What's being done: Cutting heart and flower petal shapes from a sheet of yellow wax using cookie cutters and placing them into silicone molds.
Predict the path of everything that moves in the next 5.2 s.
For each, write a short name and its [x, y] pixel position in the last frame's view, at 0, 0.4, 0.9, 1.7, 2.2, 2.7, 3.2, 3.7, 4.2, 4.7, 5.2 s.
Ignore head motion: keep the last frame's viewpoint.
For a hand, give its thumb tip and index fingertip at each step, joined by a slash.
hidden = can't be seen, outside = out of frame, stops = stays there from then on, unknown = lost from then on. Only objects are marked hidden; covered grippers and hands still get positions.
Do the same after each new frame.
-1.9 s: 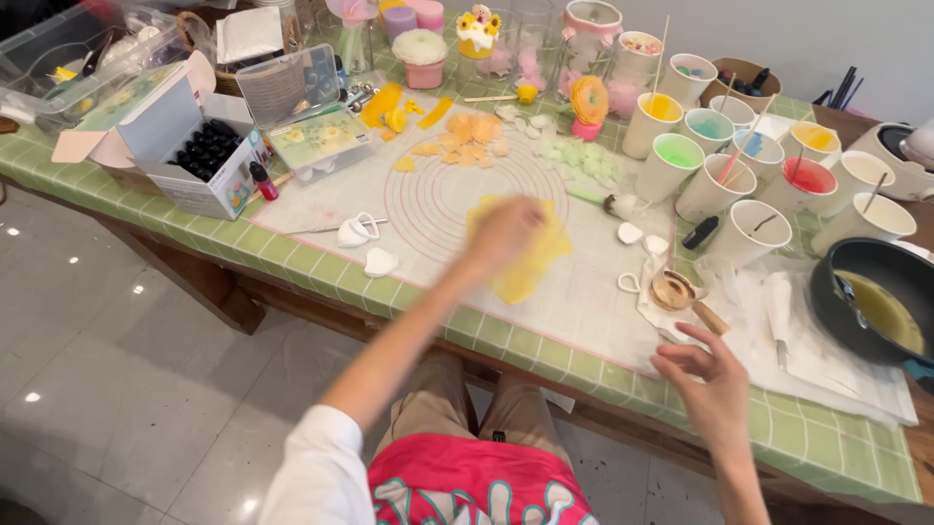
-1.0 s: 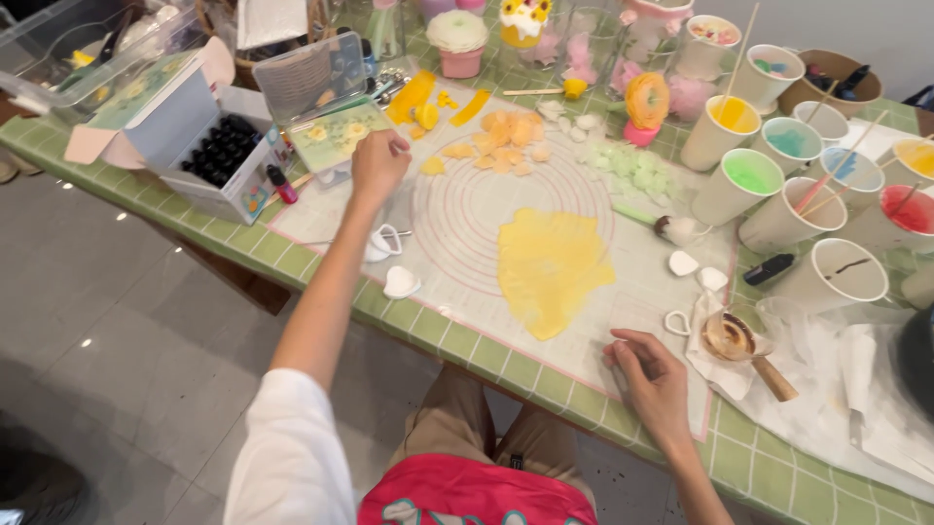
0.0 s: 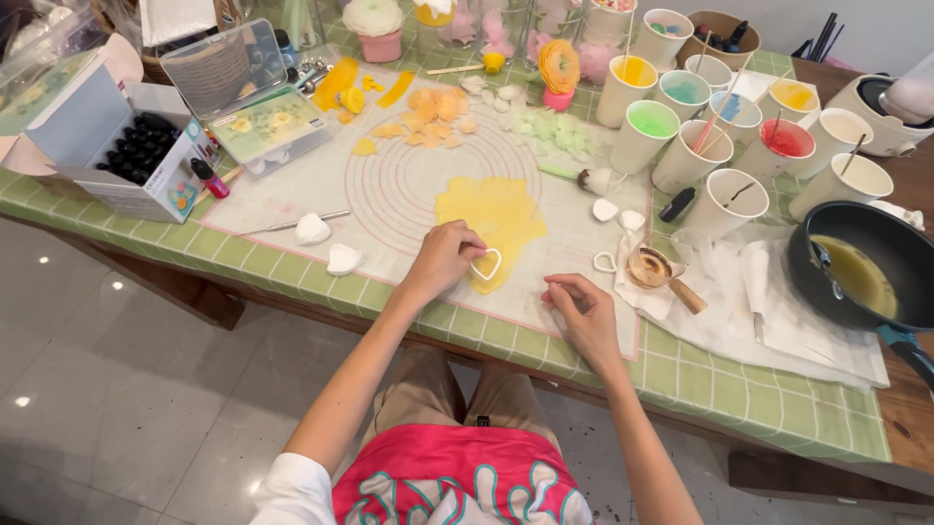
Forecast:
white heart-shaped cookie cutter: [486, 262] [469, 191] [505, 193] [499, 189] [499, 194] [501, 195] [499, 203] [500, 195] [501, 187] [496, 166] [523, 216]
yellow wax petal: hidden hidden hidden hidden hidden hidden hidden hidden hidden [496, 168] [522, 216]
left hand: [479, 252]/[481, 248] [460, 183]/[459, 179] [496, 186]/[499, 185] [493, 205]/[489, 184] [494, 207]/[490, 190] [499, 211]/[487, 198] [497, 212]/[487, 196] [498, 199]/[500, 183] [494, 204]/[500, 178] [496, 164]/[499, 156] [519, 209]/[523, 200]
right hand: [553, 289]/[547, 282] [553, 289]/[546, 283] [552, 289]/[546, 282] [503, 205]/[511, 180] [503, 213]/[512, 194] [502, 217]/[511, 199] [528, 185]/[533, 169] [560, 186]/[543, 184] [563, 186]/[540, 189] [554, 194]/[538, 191] [527, 231]/[529, 199]

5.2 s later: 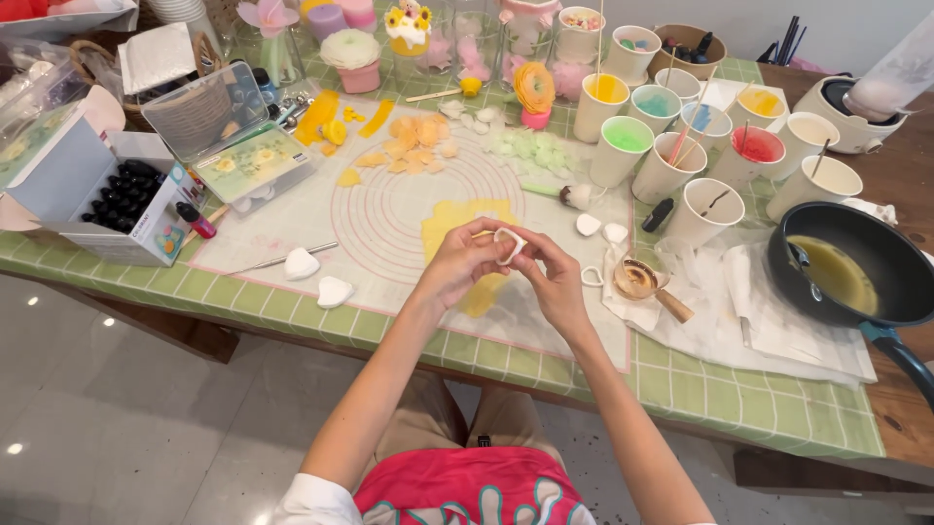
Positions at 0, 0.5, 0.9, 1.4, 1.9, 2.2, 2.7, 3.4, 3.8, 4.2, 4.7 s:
white heart-shaped cookie cutter: [508, 245] [483, 265] [459, 271] [400, 275] stops
white silicone petal mold, concave half: [334, 292] [334, 292] [334, 292] [334, 292] [334, 292] [357, 301] [486, 289] [511, 300] [513, 296] [511, 298] [538, 298]
yellow wax petal: [506, 246] [481, 267] [470, 272] [410, 274] [339, 282] [344, 272] [478, 277] [509, 299] [510, 297] [510, 298] [539, 296]
left hand: [503, 240]/[506, 230] [489, 263]/[491, 256] [459, 257]/[472, 252] [364, 249]/[370, 242] [332, 281]/[331, 279] [334, 270]/[333, 265] [475, 270]/[470, 266] [518, 291]/[508, 282] [514, 284]/[507, 278] [515, 285]/[509, 272] [373, 252]/[372, 244]
right hand: [512, 261]/[512, 229] [504, 266]/[496, 248] [480, 276]/[480, 283] [420, 275]/[421, 281] [360, 303]/[362, 283] [366, 288]/[370, 285] [493, 293]/[481, 277] [532, 288]/[504, 283] [527, 291]/[503, 281] [529, 295]/[504, 285] [559, 292]/[534, 288]

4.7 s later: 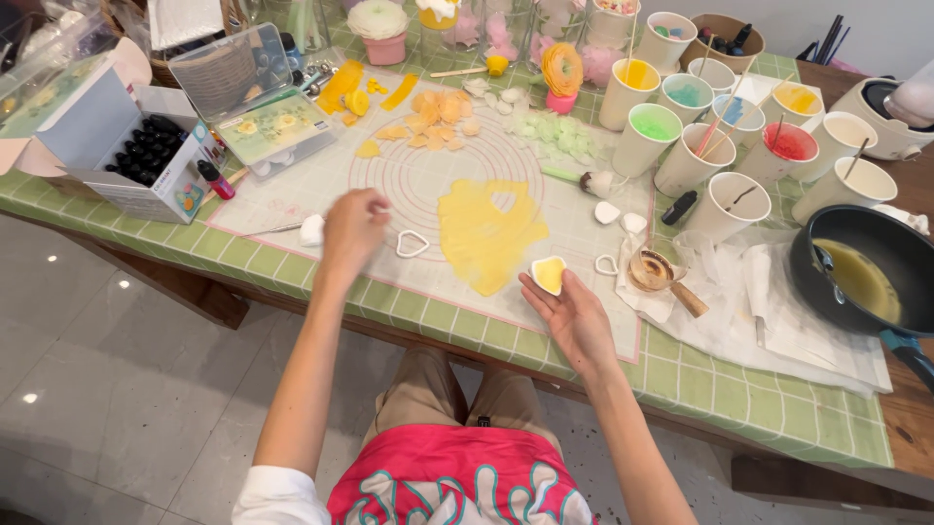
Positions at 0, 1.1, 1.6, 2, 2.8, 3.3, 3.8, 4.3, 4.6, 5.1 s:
white silicone petal mold, convex half: [312, 229] [539, 274] [550, 279] [552, 278] [556, 284] [554, 284] [556, 283] [550, 271] [553, 264] [541, 262]
left hand: [384, 218]/[384, 210] [534, 274]/[534, 254] [544, 276]/[543, 261] [546, 280]/[546, 263] [554, 291]/[552, 281] [552, 289]/[548, 282] [555, 286]/[549, 282] [555, 270]/[550, 255] [546, 251]/[555, 240] [546, 257]/[541, 248]
right hand: [570, 272]/[544, 266] [574, 278]/[552, 264] [580, 278]/[551, 266] [560, 284]/[553, 266] [560, 295]/[562, 277] [560, 293]/[560, 276] [562, 293]/[560, 275] [574, 280]/[552, 259] [566, 276]/[552, 257] [556, 273]/[549, 245]

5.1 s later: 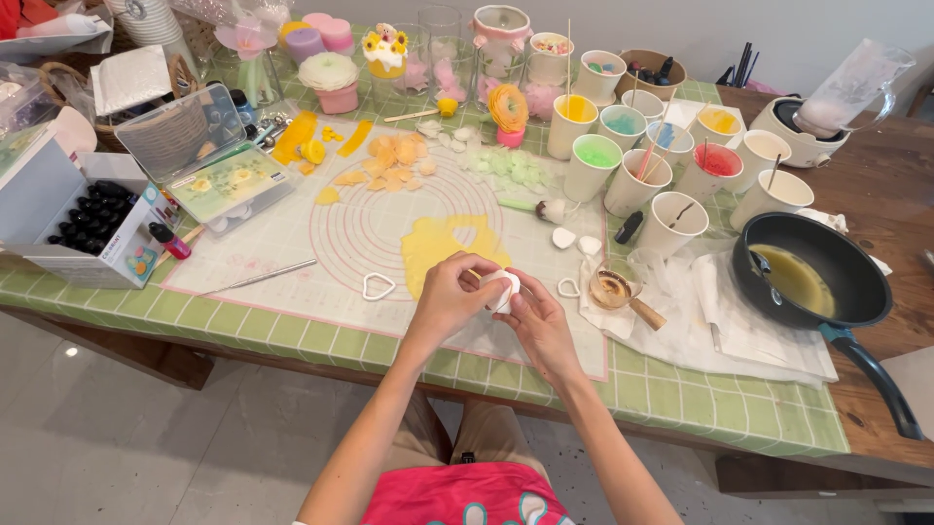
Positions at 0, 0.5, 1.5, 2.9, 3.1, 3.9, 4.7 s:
white silicone petal mold, concave half: [505, 295] [502, 286] [516, 298] [520, 316] [519, 315] [510, 308] [494, 295]
white silicone petal mold, convex half: [498, 287] [396, 303] [383, 305] stops
yellow wax petal: hidden [500, 286] [507, 297] [511, 315] [510, 315] [508, 308] [494, 295]
left hand: [504, 281]/[499, 273] [405, 302]/[393, 290] [501, 314]/[500, 288] [499, 314]/[500, 291] [500, 315]/[500, 290] [483, 303]/[493, 293] [472, 288]/[477, 275]
right hand: [516, 295]/[506, 270] [521, 293]/[500, 269] [524, 304]/[509, 279] [523, 334]/[513, 296] [521, 332]/[513, 297] [522, 319]/[508, 290] [506, 322]/[491, 294]

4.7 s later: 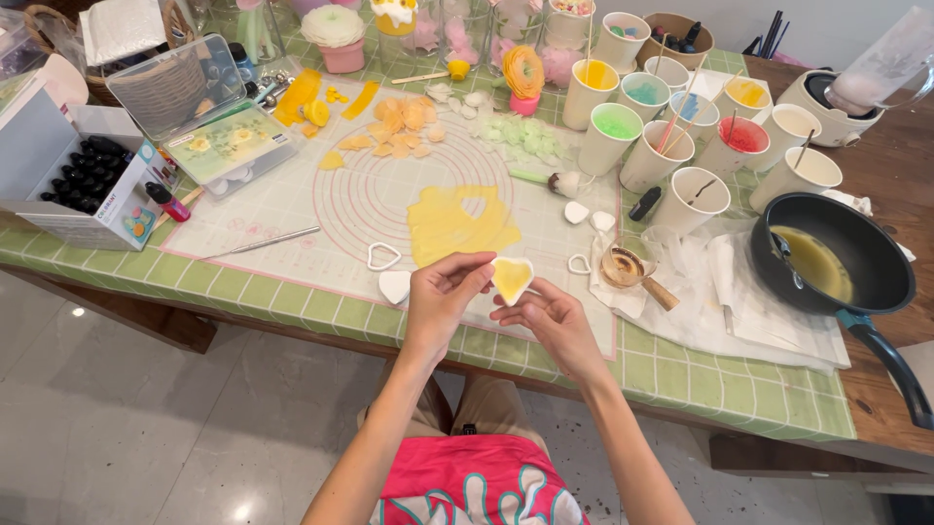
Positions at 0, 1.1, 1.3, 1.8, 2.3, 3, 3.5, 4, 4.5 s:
white silicone petal mold, concave half: [511, 279] [507, 280] [506, 280] [507, 276] [505, 294] [513, 279] [509, 280] [499, 278] [486, 249]
yellow wax petal: [511, 279] [502, 283] [502, 283] [508, 276] [504, 294] [512, 278] [502, 281] [490, 277] [467, 220]
left hand: [489, 271]/[494, 257] [493, 265]/[495, 265] [492, 265]/[493, 265] [484, 300]/[501, 277] [494, 280]/[496, 271] [513, 286]/[503, 277] [496, 276]/[490, 276] [485, 275]/[493, 251] [460, 221]/[464, 216]
right hand: [523, 307]/[508, 278] [517, 303]/[506, 296] [518, 301]/[505, 296] [514, 299]/[501, 291] [525, 291]/[512, 287] [529, 289]/[514, 291] [530, 276]/[523, 288] [513, 258]/[501, 271] [497, 224]/[475, 231]

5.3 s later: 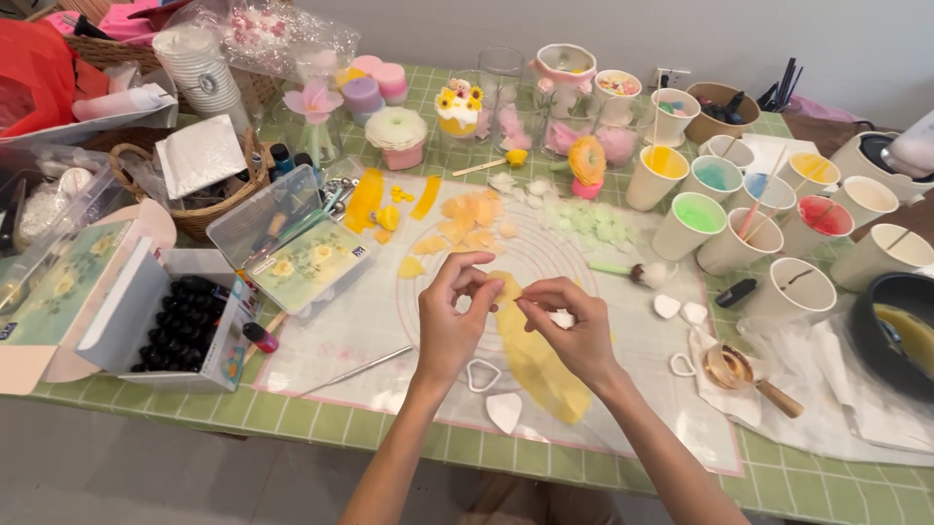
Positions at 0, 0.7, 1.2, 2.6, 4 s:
white heart-shaped cookie cutter: [482, 375] [482, 375] [482, 375] [482, 375] [454, 364]
white silicone petal mold, concave half: [560, 319] [570, 329] [597, 348] [601, 351] [603, 327]
yellow wax petal: [505, 289] [518, 300] [555, 311] [560, 330] [372, 289]
left hand: [499, 285]/[492, 262] [514, 298]/[507, 277] [546, 296]/[546, 313] [556, 315]/[545, 324] [455, 374]/[436, 349]
right hand: [523, 307]/[527, 294] [534, 315]/[536, 305] [565, 328]/[581, 304] [568, 334]/[574, 326] [614, 305]/[597, 300]

